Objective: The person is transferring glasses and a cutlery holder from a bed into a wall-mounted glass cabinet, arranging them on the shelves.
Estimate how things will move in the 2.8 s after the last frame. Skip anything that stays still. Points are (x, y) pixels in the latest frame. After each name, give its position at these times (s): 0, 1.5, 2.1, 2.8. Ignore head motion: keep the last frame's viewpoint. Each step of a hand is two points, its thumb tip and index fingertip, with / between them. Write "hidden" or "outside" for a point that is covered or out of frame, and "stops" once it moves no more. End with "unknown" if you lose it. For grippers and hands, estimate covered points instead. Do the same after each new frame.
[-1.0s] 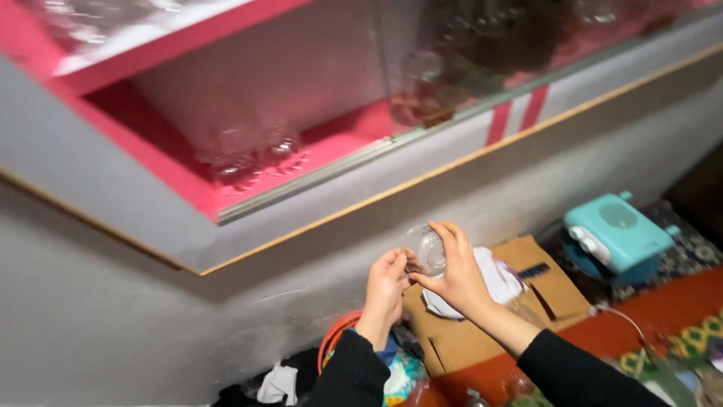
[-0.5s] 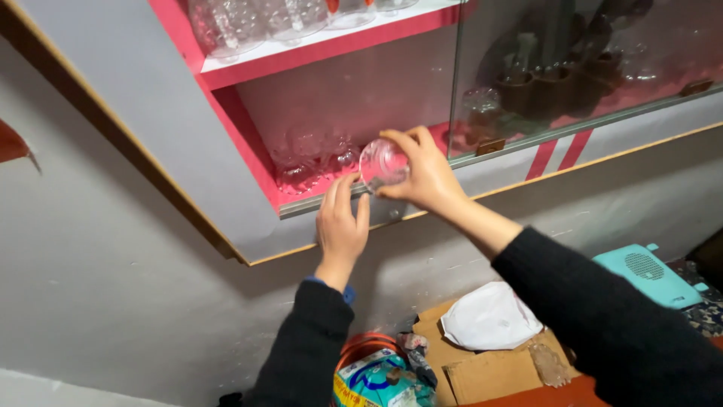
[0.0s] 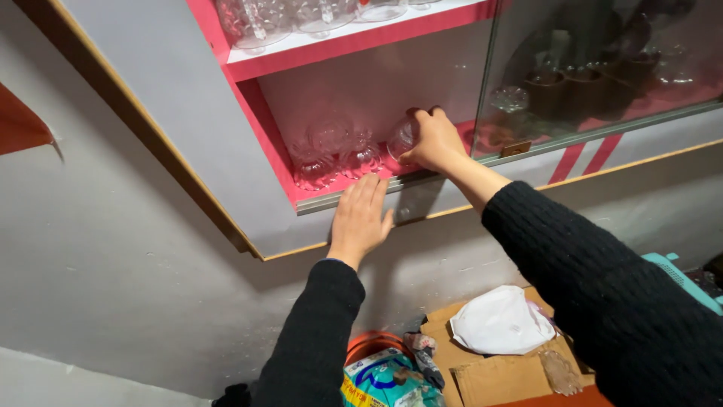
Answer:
clear glass cup: (408, 140) (325, 101) (323, 110) (325, 113)
right hand: (398, 164)/(410, 113) (313, 120)/(332, 73) (311, 129)/(328, 85) (312, 132)/(333, 82)

